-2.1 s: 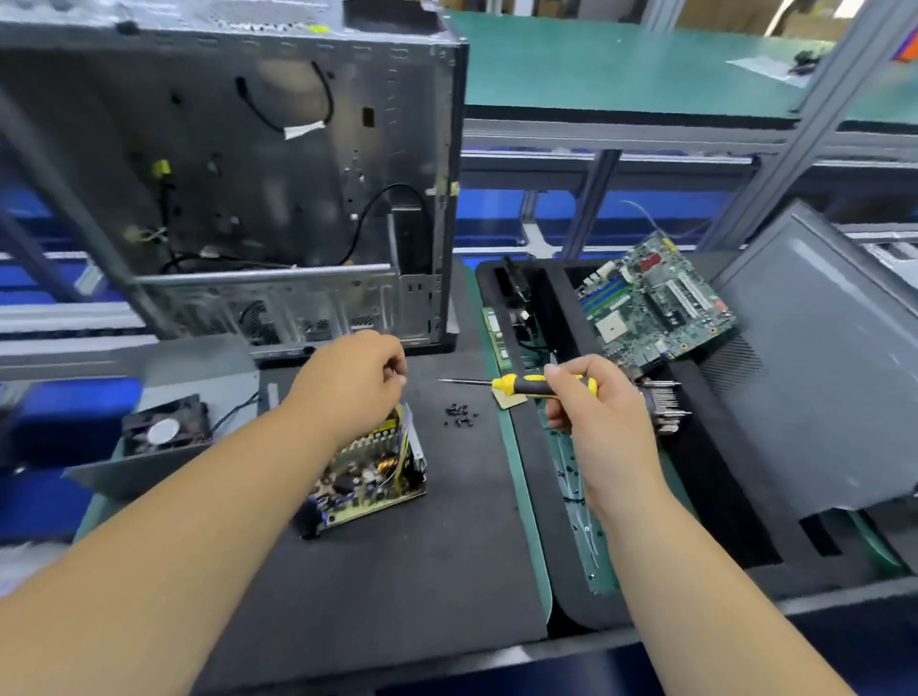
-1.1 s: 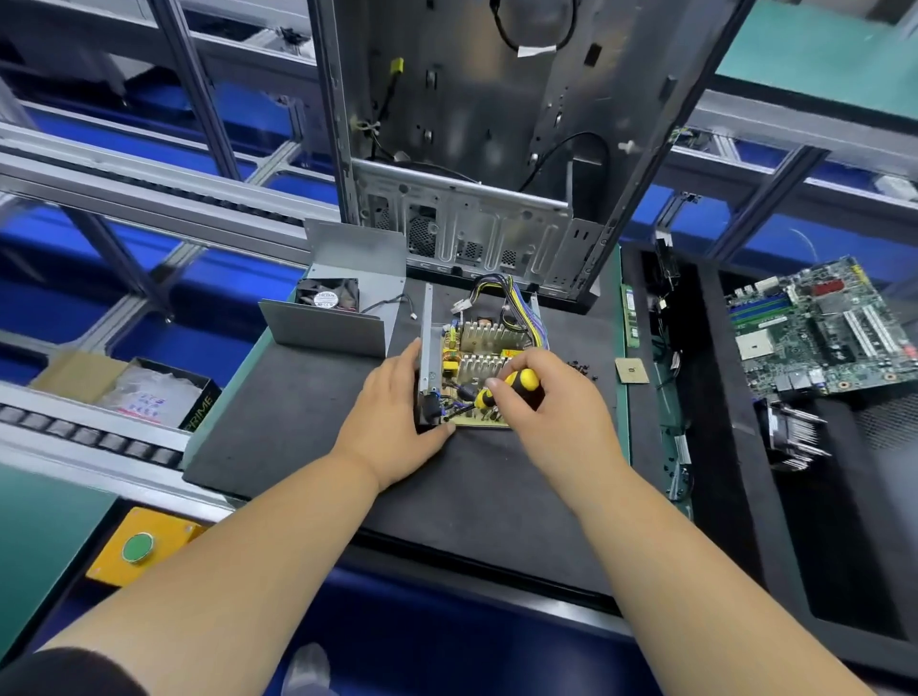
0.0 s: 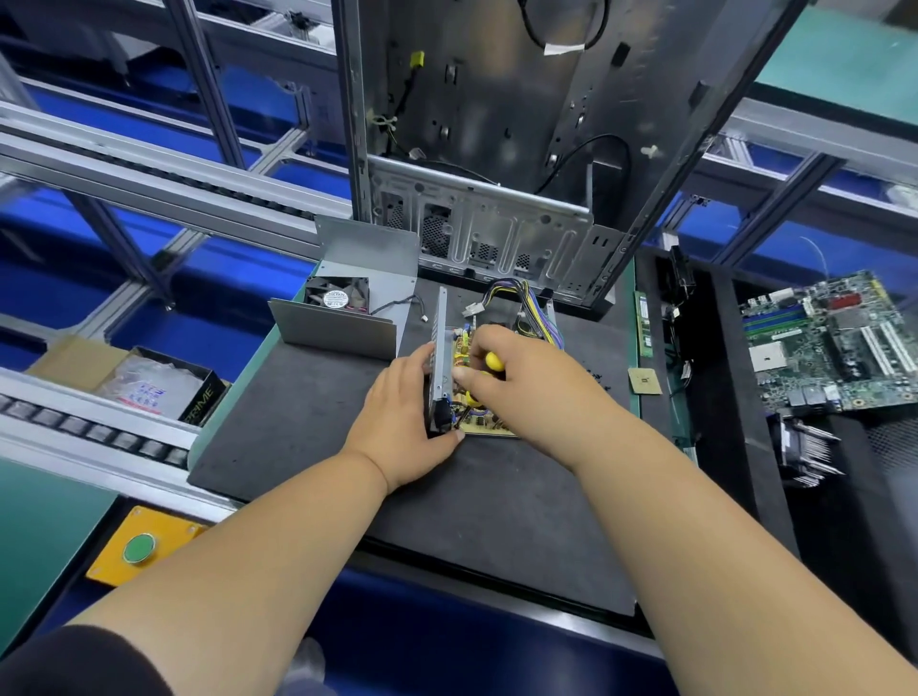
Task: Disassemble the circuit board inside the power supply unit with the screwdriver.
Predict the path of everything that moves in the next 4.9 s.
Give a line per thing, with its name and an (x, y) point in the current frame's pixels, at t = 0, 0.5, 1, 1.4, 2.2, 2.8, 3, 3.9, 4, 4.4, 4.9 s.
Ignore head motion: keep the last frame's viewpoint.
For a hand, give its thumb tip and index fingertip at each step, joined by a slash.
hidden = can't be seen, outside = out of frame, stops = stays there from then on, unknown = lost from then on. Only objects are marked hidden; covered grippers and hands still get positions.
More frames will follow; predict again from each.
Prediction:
right hand: (457, 366)/(480, 373) (479, 382)/(477, 372) (475, 366)/(482, 352) (465, 350)/(481, 353) (481, 359)/(482, 348) (483, 357)/(486, 350) (464, 344)/(483, 351) (480, 366)/(487, 351) (466, 353)/(491, 351) (478, 373)/(478, 349) (485, 375)/(481, 351)

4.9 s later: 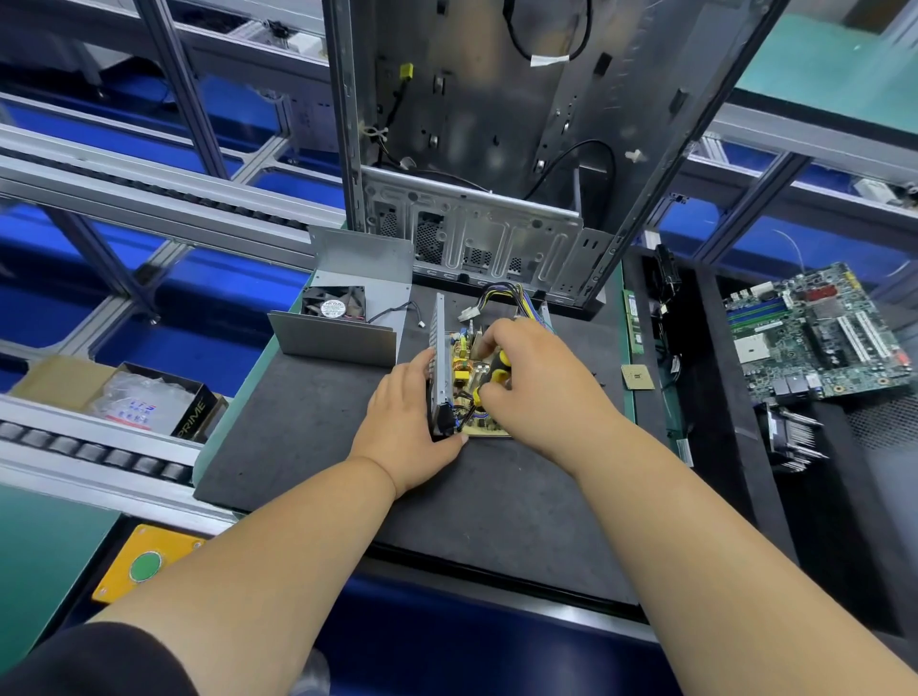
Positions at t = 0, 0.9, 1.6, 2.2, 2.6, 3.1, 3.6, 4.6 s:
yellow and black screwdriver: (498, 375) (485, 387) (481, 391) (496, 399) (577, 394) (826, 389) (812, 364) (665, 436)
left hand: (463, 433)/(432, 349) (463, 432)/(433, 347) (463, 433)/(432, 349) (466, 451)/(422, 344) (454, 433)/(423, 345) (559, 387)/(562, 376) (618, 352)/(623, 364) (592, 334)/(591, 344)
right hand: (488, 378)/(482, 355) (468, 357)/(495, 351) (474, 360)/(493, 352) (490, 369)/(503, 358) (549, 353)/(560, 359) (714, 324)/(722, 347) (784, 359)/(779, 377) (658, 480)/(659, 467)

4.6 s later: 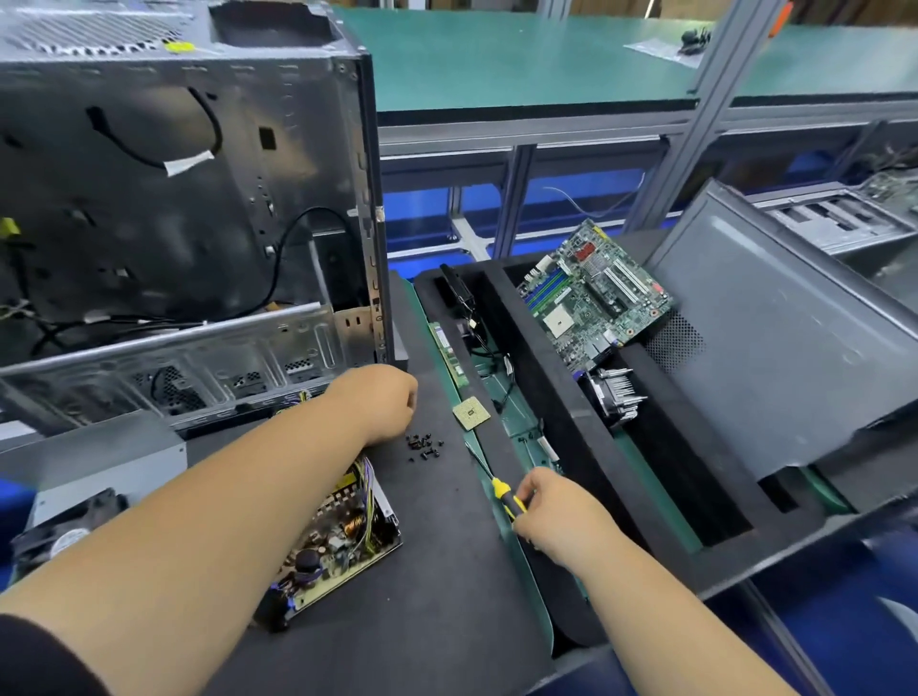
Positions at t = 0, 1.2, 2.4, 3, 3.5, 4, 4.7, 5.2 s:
yellow and black screwdriver: (502, 491) hidden (480, 543) stops
power supply circuit board: (333, 534) (333, 534) (299, 490) (306, 495) (342, 483) (385, 430) (378, 454) (313, 478)
metal power supply base tray: (366, 545) (366, 545) (366, 545) (366, 545) (366, 545) (302, 528) (201, 654) (192, 654)
left hand: (403, 405)/(408, 413) (198, 503)/(189, 459) (234, 512)/(196, 448) (234, 515)/(199, 456) (230, 505)/(187, 444) (201, 541)/(186, 521) (91, 593)/(178, 516) (103, 570)/(163, 529)
right hand: (524, 519)/(520, 505) (298, 534)/(286, 409) (297, 490)/(258, 443) (274, 494)/(250, 460) (293, 489)/(272, 441) (373, 434)/(324, 370) (388, 420)/(317, 435) (305, 432)/(246, 461)

